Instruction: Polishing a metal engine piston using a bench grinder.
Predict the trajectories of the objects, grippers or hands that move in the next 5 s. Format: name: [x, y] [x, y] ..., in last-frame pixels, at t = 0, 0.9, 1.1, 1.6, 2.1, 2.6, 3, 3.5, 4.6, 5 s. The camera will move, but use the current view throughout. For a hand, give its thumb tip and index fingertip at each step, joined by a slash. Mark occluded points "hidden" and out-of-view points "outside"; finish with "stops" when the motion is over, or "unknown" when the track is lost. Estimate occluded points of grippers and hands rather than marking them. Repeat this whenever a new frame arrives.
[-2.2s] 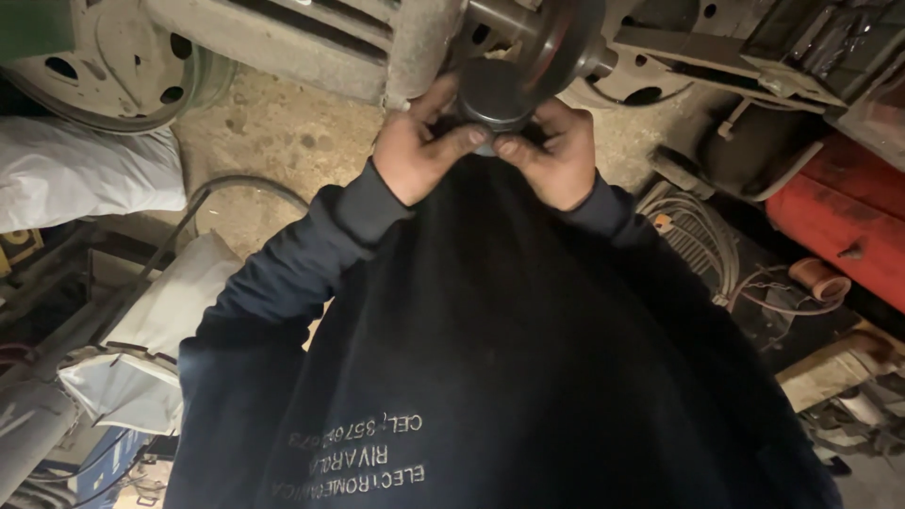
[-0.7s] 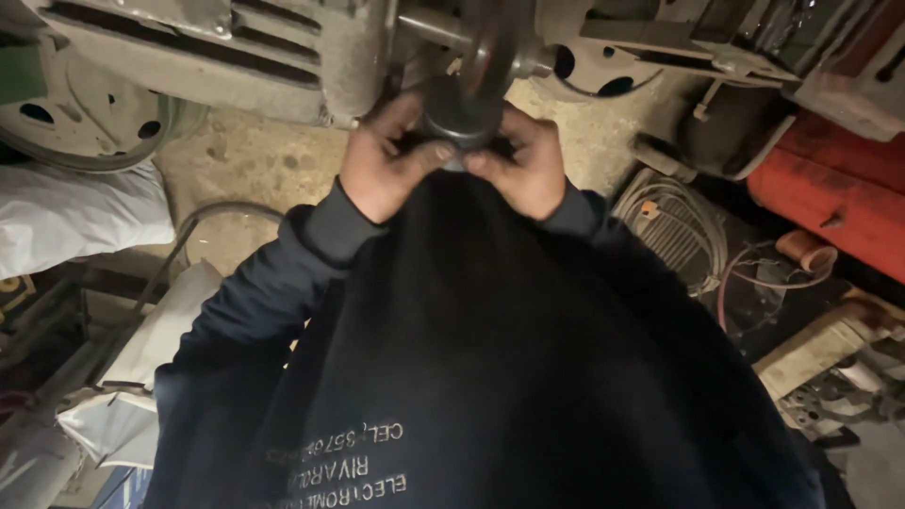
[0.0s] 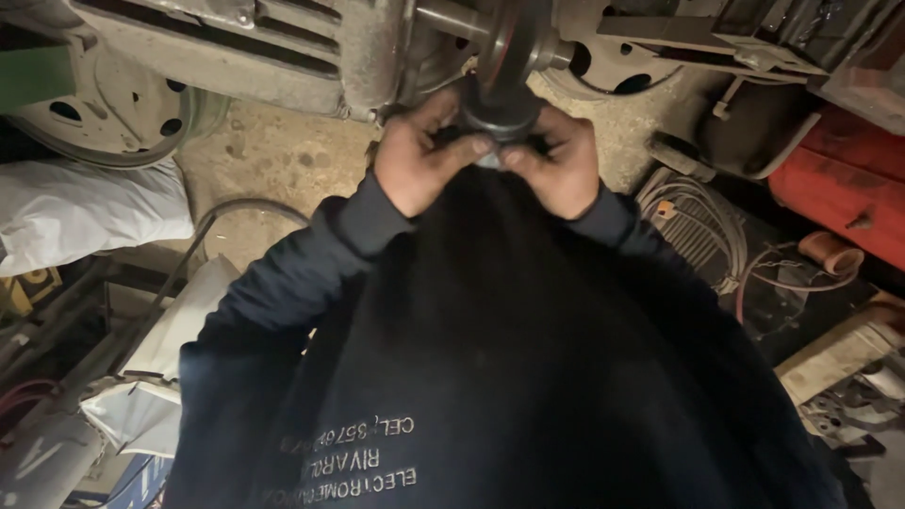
metal engine piston: [499, 119] [486, 206] [491, 211] [478, 178] [506, 193] [499, 176] [495, 170] [505, 146] [503, 131] [503, 132]
left hand: [485, 149]/[481, 95] [472, 240]/[468, 144] [469, 251]/[475, 157] [472, 228]/[468, 133] [488, 234]/[491, 161] [481, 223]/[473, 126] [472, 216]/[466, 119] [479, 192]/[471, 112] [484, 164]/[476, 107] [470, 155]/[469, 104]
right hand: [502, 154]/[503, 121] [484, 229]/[503, 148] [494, 229]/[511, 152] [496, 230]/[496, 129] [503, 222]/[506, 147] [506, 221]/[525, 136] [493, 218]/[521, 129] [500, 195]/[525, 108] [505, 161]/[511, 102] [513, 149]/[512, 114]

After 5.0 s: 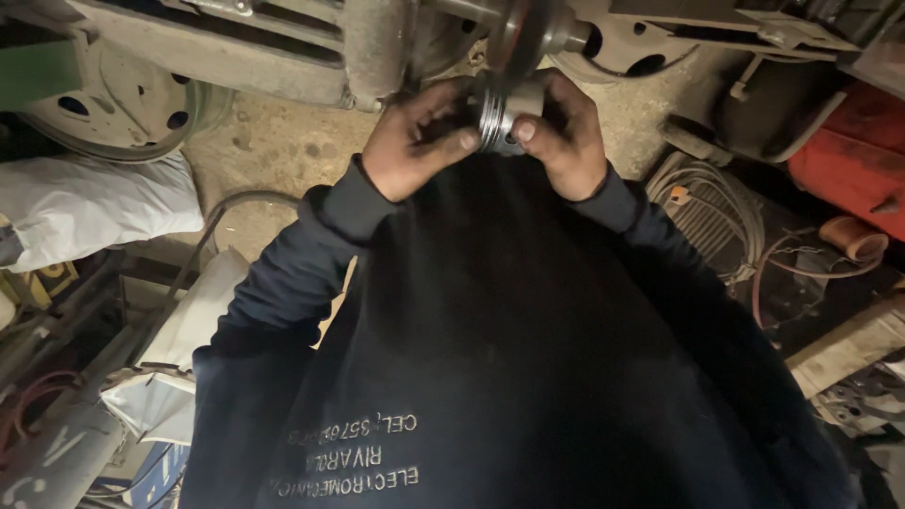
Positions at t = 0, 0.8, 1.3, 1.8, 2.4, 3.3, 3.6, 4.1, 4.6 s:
left hand: [473, 138]/[471, 84] [473, 112]/[481, 84] [480, 112]/[482, 72] [480, 127]/[481, 77] [477, 110]/[489, 82] [478, 123]/[486, 84] [477, 119]/[485, 87] [468, 110]/[484, 93] [472, 115]/[472, 63]
right hand: [518, 130]/[517, 93] [500, 156]/[521, 66] [507, 148]/[520, 86] [523, 120]/[514, 86] [499, 164]/[526, 73] [517, 125]/[511, 88] [514, 144]/[510, 89] [491, 162]/[516, 78] [504, 138]/[510, 95]

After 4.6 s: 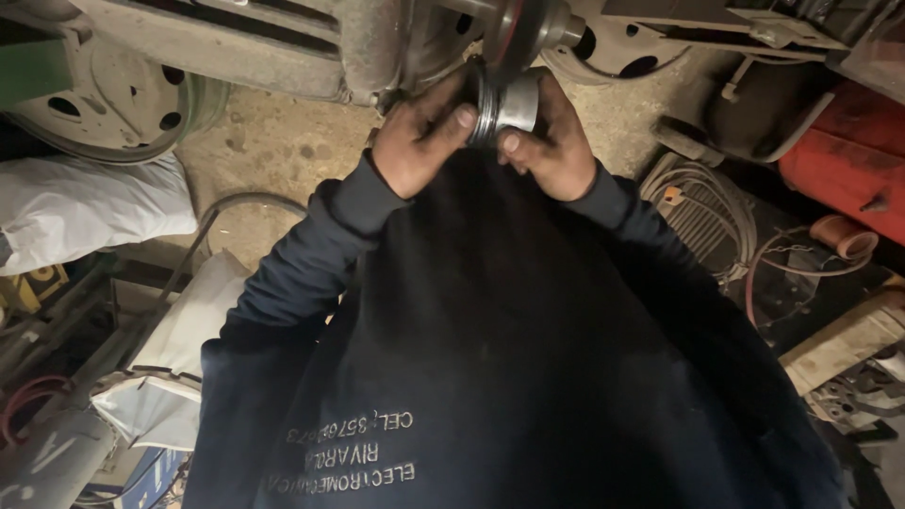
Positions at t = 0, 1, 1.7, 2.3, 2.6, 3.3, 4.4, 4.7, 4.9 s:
left hand: [472, 111]/[473, 61] [472, 138]/[465, 67] [482, 137]/[478, 79] [484, 130]/[479, 82] [483, 116]/[475, 60] [482, 115]/[479, 71] [486, 106]/[482, 112] [482, 97]/[479, 108] [484, 96]/[483, 101]
right hand: [504, 135]/[510, 93] [548, 110]/[498, 95] [495, 158]/[533, 72] [514, 137]/[520, 90] [518, 122]/[519, 90] [495, 160]/[537, 64] [511, 131]/[521, 91] [515, 119]/[522, 70] [522, 111]/[509, 78]

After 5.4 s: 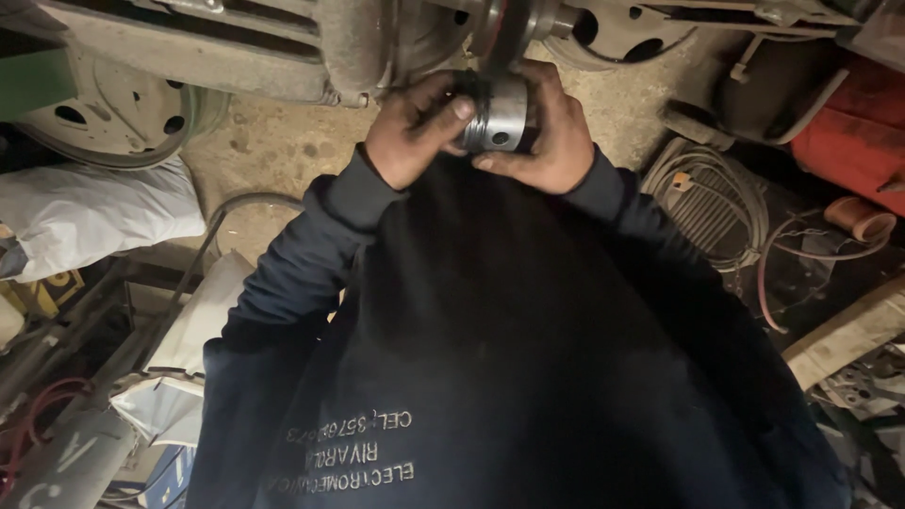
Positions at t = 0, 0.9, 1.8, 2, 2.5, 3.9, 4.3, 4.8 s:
left hand: [465, 102]/[478, 92] [472, 130]/[471, 69] [459, 87]/[468, 87] [458, 91]/[464, 81] [469, 110]/[481, 73] [455, 103]/[464, 70] [458, 99]/[467, 103] [462, 86]/[475, 102]
right hand: [476, 164]/[514, 65] [477, 159]/[511, 72] [505, 110]/[492, 60] [529, 100]/[496, 60] [484, 159]/[519, 57] [487, 136]/[510, 66] [501, 120]/[505, 80] [532, 99]/[493, 79]

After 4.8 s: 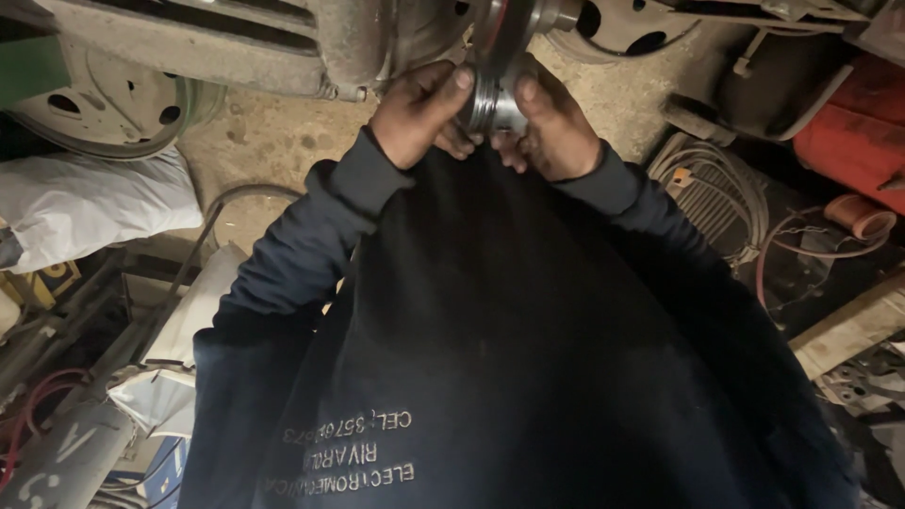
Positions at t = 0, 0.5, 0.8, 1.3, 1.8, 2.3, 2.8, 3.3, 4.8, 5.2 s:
metal engine piston: [498, 102] [498, 101] [499, 101] [495, 116] [503, 107] [499, 94] [493, 99] [480, 96] [480, 81] [464, 80]
left hand: [466, 77]/[478, 95] [461, 67]/[482, 91] [465, 69]/[475, 107] [483, 165]/[470, 69] [492, 152]/[474, 58] [482, 147]/[472, 55] [483, 153]/[456, 44] [471, 147]/[445, 44] [470, 120]/[462, 56] [449, 118]/[443, 63]
right hand: [538, 92]/[497, 70] [547, 63]/[479, 101] [555, 59]/[473, 115] [507, 149]/[504, 90] [485, 156]/[514, 63] [504, 126]/[500, 77] [498, 142]/[492, 74] [488, 141]/[477, 76] [488, 136]/[476, 48] [473, 133]/[453, 70]

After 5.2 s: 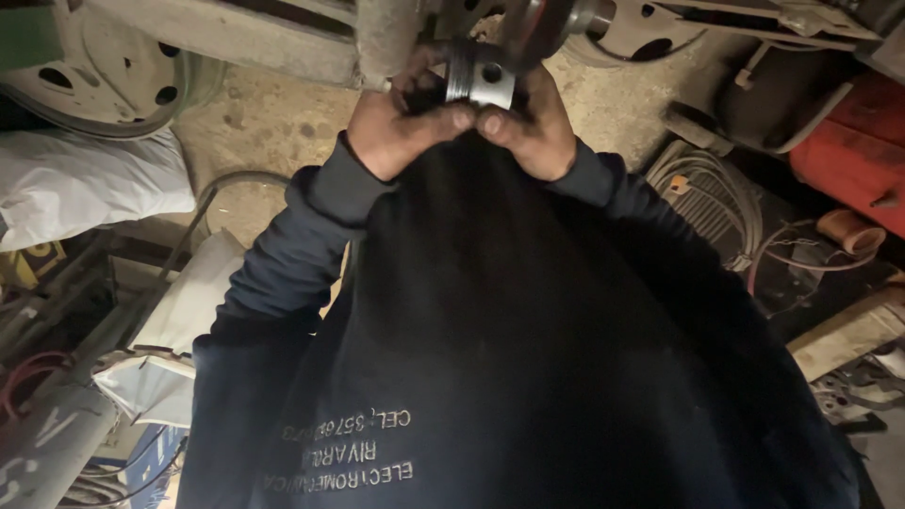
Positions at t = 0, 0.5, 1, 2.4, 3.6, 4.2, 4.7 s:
metal engine piston: [481, 76] [497, 82] [485, 83] [492, 77] [504, 80] [495, 81] [496, 82]
left hand: [464, 115]/[459, 58] [486, 110]/[478, 54] [475, 101]/[470, 58] [482, 103]/[476, 55] [484, 102]/[487, 68] [473, 88]/[476, 78] [467, 86]/[472, 89]
right hand: [489, 130]/[469, 66] [522, 116]/[499, 54] [483, 127]/[481, 58] [492, 120]/[482, 79] [509, 116]/[508, 54] [502, 111]/[497, 61] [495, 128]/[497, 55]

